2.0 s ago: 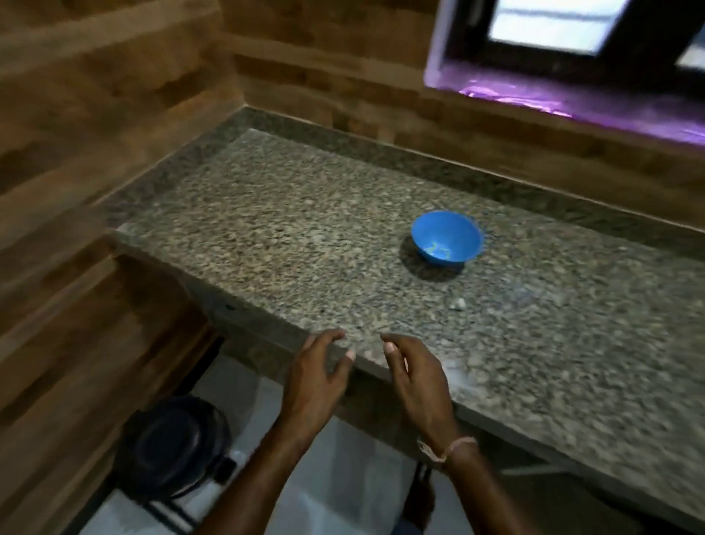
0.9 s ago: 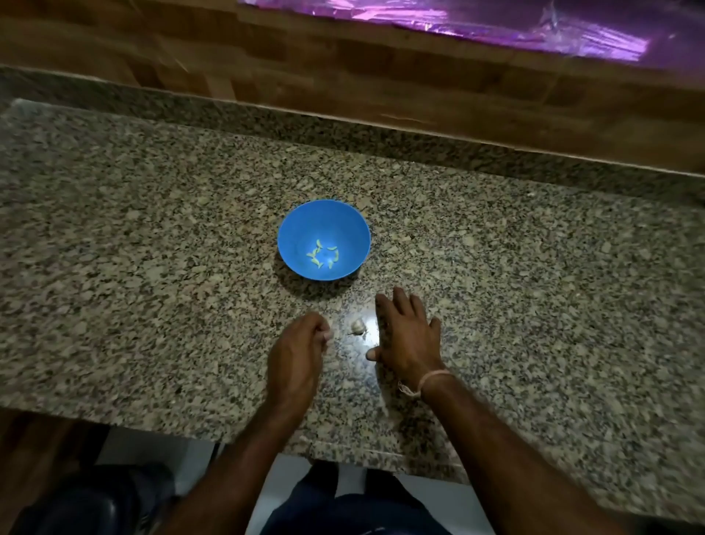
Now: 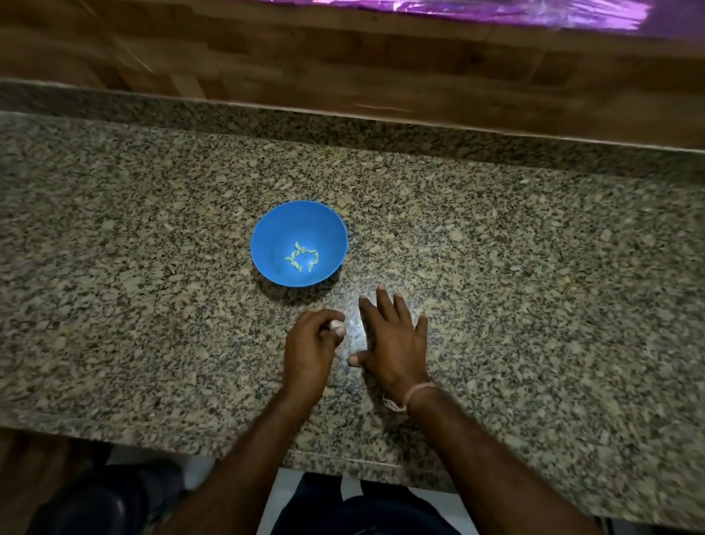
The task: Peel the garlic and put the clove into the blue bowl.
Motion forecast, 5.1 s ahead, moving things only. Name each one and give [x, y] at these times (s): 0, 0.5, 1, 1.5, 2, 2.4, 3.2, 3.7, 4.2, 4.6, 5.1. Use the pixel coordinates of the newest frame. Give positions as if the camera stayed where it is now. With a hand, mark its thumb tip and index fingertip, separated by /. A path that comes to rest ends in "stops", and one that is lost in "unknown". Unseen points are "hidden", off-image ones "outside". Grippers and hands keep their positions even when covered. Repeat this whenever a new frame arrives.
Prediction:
small white garlic bulb: [337, 327] [351, 323] [378, 330] [376, 333] [379, 338] [376, 343] [375, 350] [379, 348] [371, 348] [353, 342] [338, 336]
left hand: [339, 329]/[345, 319] [346, 326]/[355, 308] [377, 335]/[375, 316] [378, 340]/[373, 320] [375, 344]/[377, 317] [374, 348]/[378, 328] [378, 354]/[381, 337] [384, 352]/[380, 339] [377, 350]/[373, 342] [352, 345]/[353, 339] [345, 359]/[331, 336]
right hand: [348, 353]/[364, 290] [366, 333]/[360, 314] [389, 340]/[386, 320] [392, 340]/[384, 325] [382, 347]/[387, 334] [378, 355]/[385, 345] [376, 360]/[389, 352] [379, 358]/[392, 353] [373, 355]/[382, 348] [363, 346]/[359, 345] [383, 370]/[384, 369]

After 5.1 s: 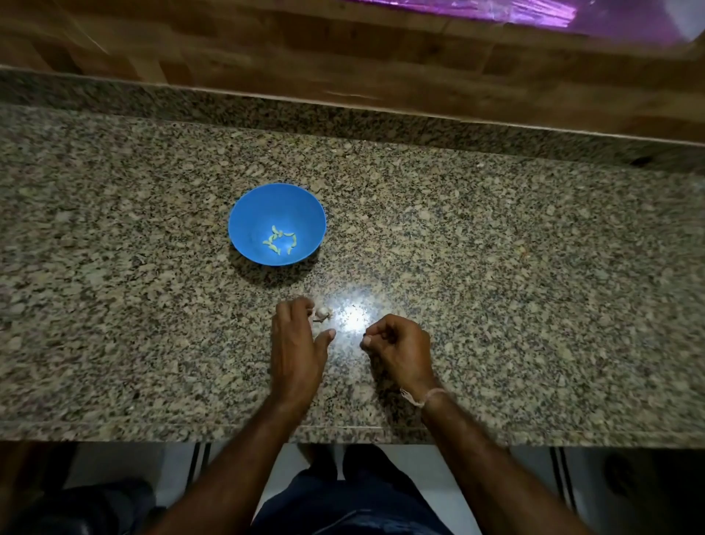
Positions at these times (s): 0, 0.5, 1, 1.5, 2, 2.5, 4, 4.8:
small garlic clove: [365, 338] [361, 343] [359, 348] [360, 345] [363, 340] [376, 339] [375, 327] [376, 335]
left hand: [331, 333]/[316, 311] [332, 354]/[321, 343] [332, 355]/[320, 342] [333, 355]/[323, 342] [357, 335]/[362, 342] [368, 338]/[378, 350] [370, 328]/[379, 351] [369, 330]/[378, 341]
right hand: [368, 340]/[369, 338] [364, 348]/[363, 350] [363, 353]/[363, 353] [366, 349]/[361, 352] [366, 344]/[366, 340] [381, 334]/[382, 339] [383, 321]/[392, 334] [382, 328]/[389, 344]

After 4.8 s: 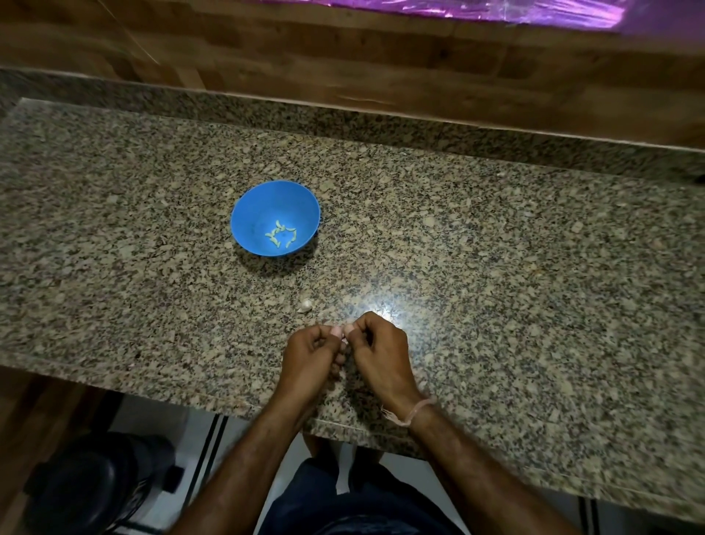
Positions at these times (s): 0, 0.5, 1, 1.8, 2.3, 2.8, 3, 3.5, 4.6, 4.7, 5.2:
small garlic clove: [344, 332] [348, 326] [352, 323] [348, 325] [336, 326] [340, 330] [340, 332] [331, 324] [327, 332] [326, 333] [332, 318]
left hand: [338, 327]/[346, 338] [341, 325]/[342, 337] [343, 323]/[345, 329] [344, 330]/[350, 323] [330, 324]/[338, 321] [333, 323]/[336, 327] [332, 325]/[334, 334] [324, 320]/[330, 335] [322, 325]/[324, 329] [321, 322]/[323, 328] [324, 315]/[327, 314]
right hand: [350, 326]/[353, 342] [352, 321]/[353, 338] [351, 318]/[349, 333] [355, 317]/[346, 330] [355, 321]/[352, 329] [343, 325]/[345, 330] [345, 327]/[346, 332] [336, 323]/[339, 334] [333, 328]/[328, 341] [336, 332]/[332, 336] [339, 313]/[336, 318]

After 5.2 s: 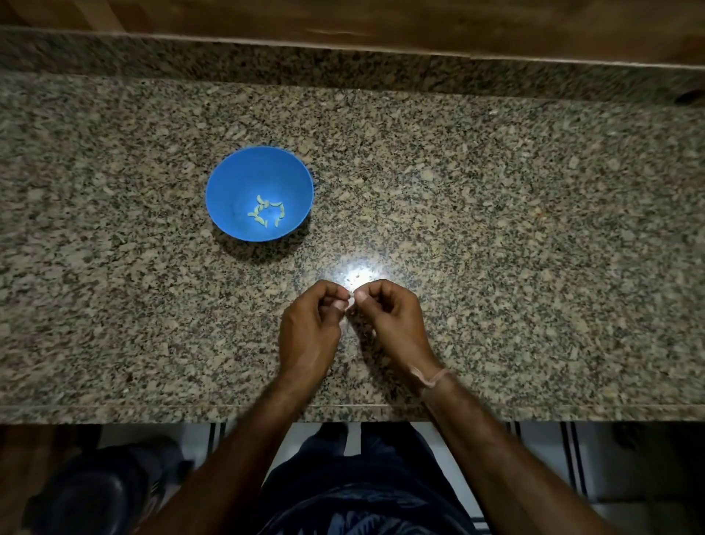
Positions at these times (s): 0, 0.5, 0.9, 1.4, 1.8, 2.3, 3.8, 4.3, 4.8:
papery garlic skin: hidden hidden hidden [351, 305] [338, 313] [309, 342] [315, 346] [311, 349] [294, 366]
left hand: [342, 299]/[346, 297] [350, 296]/[348, 296] [346, 303]/[353, 297] [347, 300]/[351, 300] [333, 307]/[338, 313] [316, 341]/[312, 330] [313, 344]/[318, 346] [310, 344]/[313, 347] [293, 364]/[295, 367]
right hand: [358, 293]/[355, 299] [358, 295]/[352, 303] [367, 299]/[362, 300] [370, 304]/[363, 295] [369, 315]/[358, 307] [399, 337]/[392, 309] [358, 329]/[345, 317] [336, 330]/[325, 317] [345, 332]/[335, 342]

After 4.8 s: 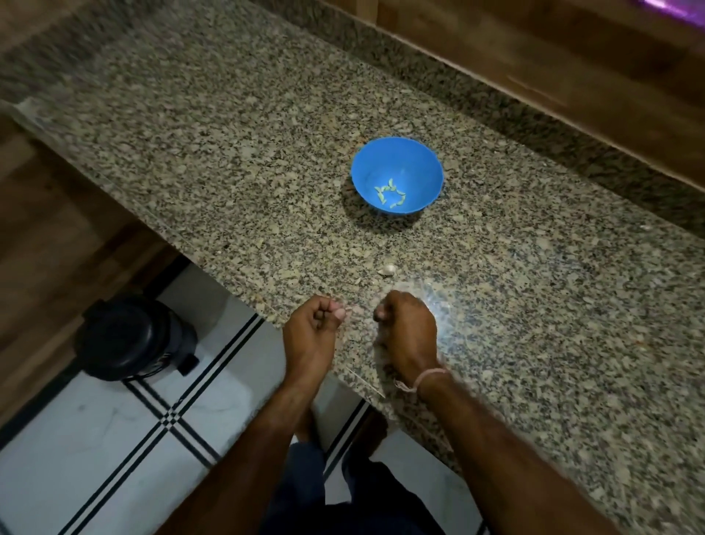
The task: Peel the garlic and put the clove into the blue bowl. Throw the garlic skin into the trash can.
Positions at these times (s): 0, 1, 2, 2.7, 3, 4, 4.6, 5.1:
small garlic clove: hidden hidden hidden hidden hidden hidden [356, 274] [384, 177]
papery garlic skin: [339, 312] outside hidden hidden hidden hidden hidden hidden
left hand: [339, 311]/[340, 313] outside [97, 346]/[91, 346] [62, 317]/[73, 320] [14, 317]/[12, 316] [312, 289]/[313, 266] [356, 275]/[357, 278] [384, 180]/[387, 170]
right hand: [392, 318]/[380, 318] [0, 345]/outside [121, 331]/[113, 330] [78, 320]/[84, 324] [1, 291]/[14, 303] [347, 299]/[348, 288] [389, 290]/[418, 252] [393, 291]/[419, 250]

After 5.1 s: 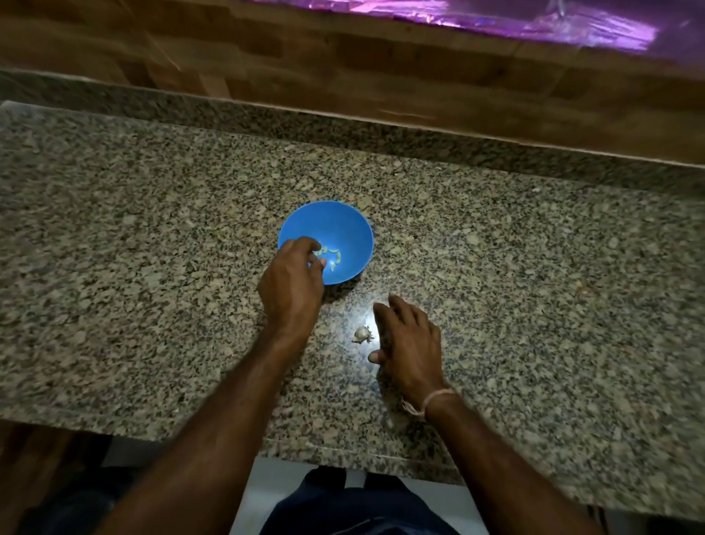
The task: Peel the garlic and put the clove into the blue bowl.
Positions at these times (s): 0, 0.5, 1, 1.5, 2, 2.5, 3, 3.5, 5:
small white garlic bulb: [362, 333] [367, 328] [394, 323] [410, 331] [407, 340] [398, 348] [389, 341] [368, 333] [368, 333]
left hand: [320, 258]/[317, 247] [367, 326]/[374, 320] [390, 330]/[388, 314] [409, 333]/[406, 317] [416, 344]/[409, 332] [407, 355]/[402, 352] [394, 346]/[390, 341] [382, 355]/[361, 335] [401, 353]/[416, 372]
right hand: [375, 352]/[379, 302] [373, 351]/[376, 309] [415, 325]/[403, 315] [419, 341]/[423, 325] [413, 348]/[422, 340] [401, 359]/[407, 353] [402, 342]/[401, 342] [408, 358]/[409, 366] [411, 351]/[416, 377]

